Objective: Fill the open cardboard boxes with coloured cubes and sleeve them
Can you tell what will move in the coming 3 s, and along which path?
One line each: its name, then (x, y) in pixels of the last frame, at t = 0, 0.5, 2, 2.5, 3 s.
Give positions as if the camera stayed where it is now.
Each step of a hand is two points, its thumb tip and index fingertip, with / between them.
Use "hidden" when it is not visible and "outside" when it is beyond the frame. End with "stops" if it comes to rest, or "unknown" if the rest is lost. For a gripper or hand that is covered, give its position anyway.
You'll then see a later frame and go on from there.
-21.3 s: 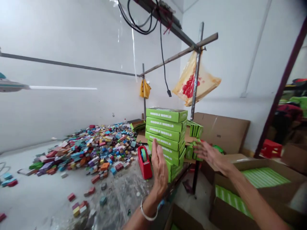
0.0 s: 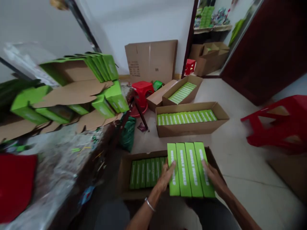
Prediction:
bunch of four green boxes: (189, 169) (190, 170) (184, 172) stops
left hand: (177, 162)/(177, 158) (179, 161)/(177, 161) (174, 166)/(175, 169) (176, 165)/(175, 166) (180, 168)/(177, 167)
right hand: (203, 162)/(197, 160) (198, 158)/(196, 162) (194, 169)/(194, 159) (191, 173)/(195, 165) (192, 173)/(196, 167)

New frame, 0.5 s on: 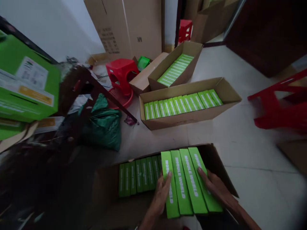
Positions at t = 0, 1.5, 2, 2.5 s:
bunch of four green boxes: (187, 181) (180, 178) stops
left hand: (171, 177)/(169, 173) (167, 175)/(169, 174) (169, 170)/(169, 170) (174, 173)/(172, 169)
right hand: (199, 169)/(195, 170) (192, 179)/(193, 165) stops

